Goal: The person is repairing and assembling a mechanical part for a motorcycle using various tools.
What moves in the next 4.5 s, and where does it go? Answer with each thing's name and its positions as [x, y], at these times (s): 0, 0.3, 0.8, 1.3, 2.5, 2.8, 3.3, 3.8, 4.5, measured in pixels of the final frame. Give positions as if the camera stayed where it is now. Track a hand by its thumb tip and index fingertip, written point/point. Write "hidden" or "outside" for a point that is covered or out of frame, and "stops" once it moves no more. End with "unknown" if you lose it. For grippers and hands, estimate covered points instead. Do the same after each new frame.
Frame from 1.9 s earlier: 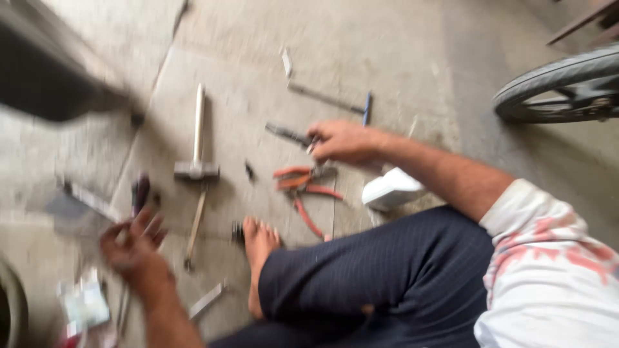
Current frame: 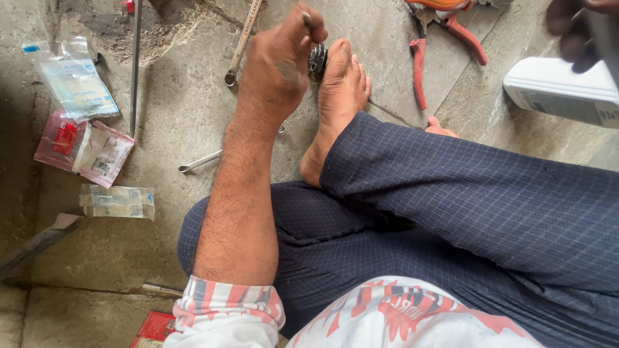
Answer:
pink-handled combination pliers: [602, 34] [508, 26] [376, 45] [403, 34] [397, 31] [394, 32] [380, 36] [365, 46] [364, 52]
thin metal rod: [307, 19] [332, 36] [334, 39] [336, 43] [320, 26] [322, 31] [331, 40] hidden hidden
left hand: [320, 32]/[320, 29] [331, 38]/[331, 32] [324, 46]/[340, 44] [328, 46]/[332, 45] [322, 39]/[323, 44] [319, 40]/[323, 46] [324, 46]/[327, 48] [321, 39]/[327, 40] [311, 38]/[318, 40]
right hand: [594, 5]/[594, 25] [508, 74]/[503, 2] [413, 81]/[408, 23] [417, 76]/[418, 18] [420, 69]/[431, 15] [423, 70]/[421, 12] [405, 75]/[412, 16] [399, 86]/[397, 28] [400, 90]/[399, 38]

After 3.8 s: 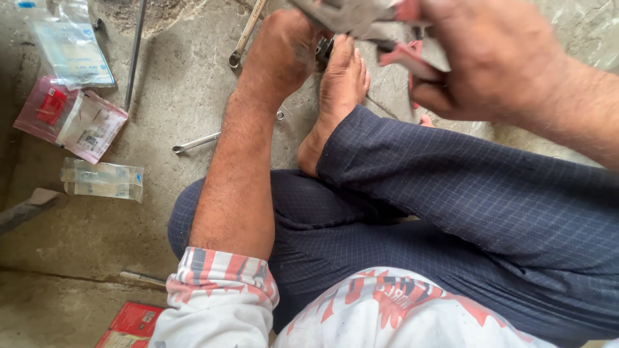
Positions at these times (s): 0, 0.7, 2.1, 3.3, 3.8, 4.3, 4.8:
pink-handled combination pliers: [377, 27] [376, 33] [407, 3] outside outside outside outside
black metal chain tensioner: [324, 50] [324, 50] [324, 50] [253, 84] outside outside outside
left hand: [327, 25]/[334, 25] [317, 24]/[324, 26] outside/[265, 2] [270, 38]/[249, 18] outside outside outside
right hand: [407, 71]/[412, 7] [409, 74]/[415, 16] [420, 46]/[423, 1] [576, 127]/[591, 106] unknown

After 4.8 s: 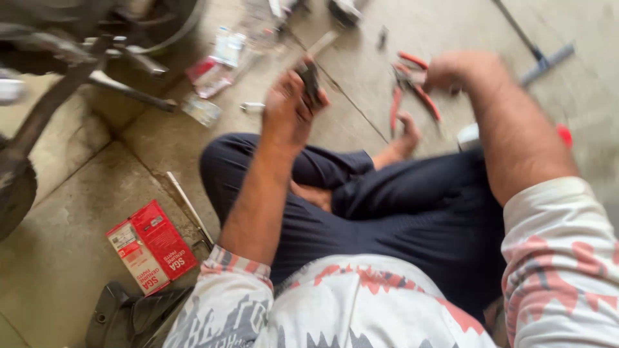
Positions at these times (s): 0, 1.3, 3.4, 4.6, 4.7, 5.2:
pink-handled combination pliers: [418, 79] [383, 64] stops
black metal chain tensioner: [309, 81] outside hidden [292, 10] [291, 7] [300, 4]
left hand: [294, 78]/[311, 64] outside [133, 112]/[85, 67] outside [295, 3]/outside outside
right hand: [430, 94]/[443, 91] [394, 21]/[377, 0] [399, 22]/[389, 6] outside outside outside

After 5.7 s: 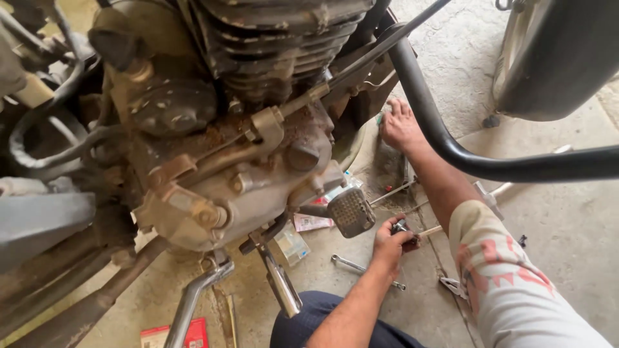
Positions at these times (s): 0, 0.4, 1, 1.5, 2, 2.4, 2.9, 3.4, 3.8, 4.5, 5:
black metal chain tensioner: [404, 233] [399, 237] [382, 230] [333, 224] [359, 238] [356, 241] [356, 241] [376, 245] [379, 237] [397, 264] [410, 288]
green gasket: [381, 119] [380, 130] [417, 218] [407, 242] [391, 236] [378, 231] [363, 224] stops
left hand: [410, 235]/[404, 217] [407, 240]/[401, 221] [389, 233]/[382, 216] [343, 231]/[331, 212] [353, 237]/[350, 215] [352, 237]/[359, 222] [348, 244]/[358, 223] [376, 242]/[376, 220] [377, 248]/[376, 225] [403, 280]/[408, 256] [415, 297]/[420, 277]
right hand: [384, 119]/[388, 114] [379, 135]/[383, 125] [428, 210]/[422, 205] [412, 245]/[410, 243] [430, 305]/[427, 296] [439, 327]/[443, 316] [425, 329]/[428, 329] [427, 328]/[431, 328] [429, 331]/[428, 328] [437, 335]/[439, 331] [436, 306]/[438, 300]

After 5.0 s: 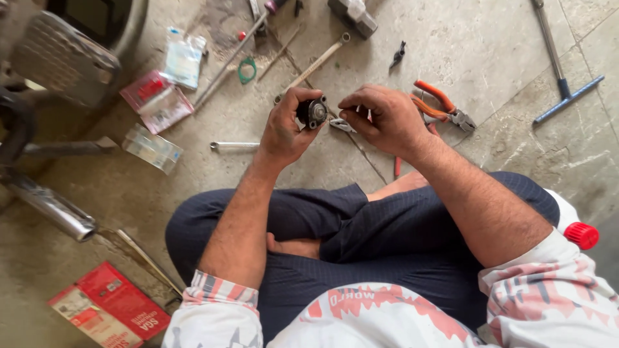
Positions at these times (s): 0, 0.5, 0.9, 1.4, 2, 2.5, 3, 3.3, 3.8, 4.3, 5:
black metal chain tensioner: [313, 112] [319, 116] [320, 116] [319, 112] [315, 107] [285, 88] [331, 112] [342, 102] [355, 76] [342, 72] [367, 2]
left hand: [324, 120]/[317, 94] [330, 122]/[323, 94] [335, 125]/[324, 94] [335, 128]/[325, 96] [328, 123]/[322, 93] [303, 101]/[294, 79] [323, 116]/[332, 101] [304, 100]/[301, 86] [314, 89]/[309, 72] [331, 83]/[329, 62] [311, 90]/[306, 80]
right hand: [343, 117]/[345, 109] [334, 118]/[336, 109] [334, 117]/[336, 109] [335, 111]/[331, 103] [345, 96]/[343, 91] [365, 119]/[377, 117] [346, 87]/[326, 111] [348, 86]/[331, 93] [356, 65]/[352, 74] [348, 70]/[345, 68] outside

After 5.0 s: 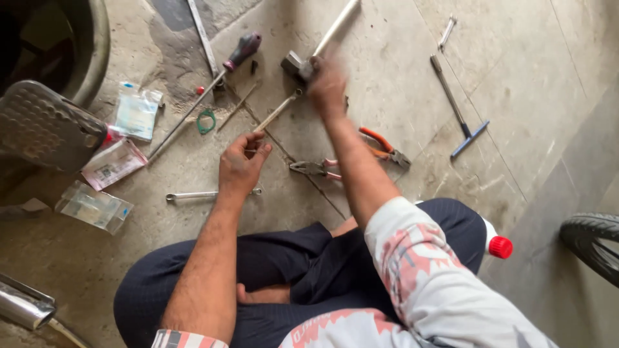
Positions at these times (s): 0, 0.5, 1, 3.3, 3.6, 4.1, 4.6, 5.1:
black metal chain tensioner: [311, 70] [344, 51] [417, 36] hidden [312, 65] [312, 69] [311, 62] [376, 34]
right hand: [322, 64]/[331, 49] [343, 47]/[350, 32] [358, 37]/[373, 19] unknown

